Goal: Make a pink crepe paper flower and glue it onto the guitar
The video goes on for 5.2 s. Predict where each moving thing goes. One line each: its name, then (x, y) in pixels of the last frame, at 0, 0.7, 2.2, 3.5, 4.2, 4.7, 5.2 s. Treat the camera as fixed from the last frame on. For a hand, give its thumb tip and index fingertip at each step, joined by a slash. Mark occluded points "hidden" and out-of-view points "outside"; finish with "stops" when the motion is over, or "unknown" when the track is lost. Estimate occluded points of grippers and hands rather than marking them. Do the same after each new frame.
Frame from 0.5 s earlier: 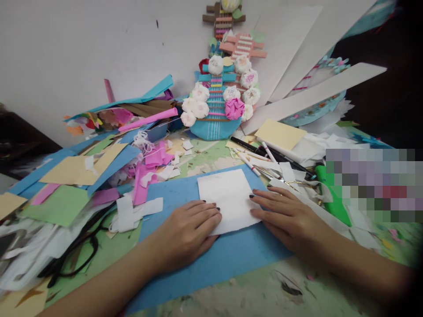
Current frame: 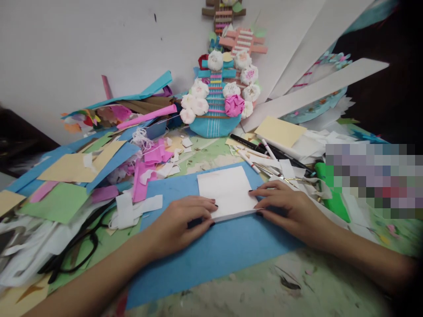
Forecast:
left hand: (210, 222)/(214, 226) (210, 215)/(206, 220) (210, 215)/(207, 221) (208, 218)/(203, 222) (204, 221)/(230, 222) (214, 234)/(220, 230) (230, 244)/(227, 227)
right hand: (263, 210)/(257, 214) (261, 203)/(263, 210) (264, 205)/(264, 210) (262, 207)/(263, 211) (258, 209)/(245, 216) (260, 214)/(255, 216) (241, 268)/(232, 222)

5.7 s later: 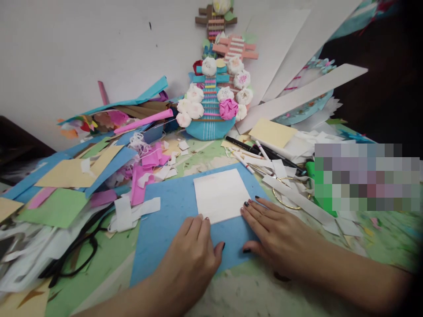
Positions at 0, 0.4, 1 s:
left hand: (220, 240)/(213, 229) (220, 239)/(211, 231) (212, 223)/(205, 232)
right hand: (243, 245)/(243, 212) (245, 232)/(243, 211) (274, 185)/(267, 187)

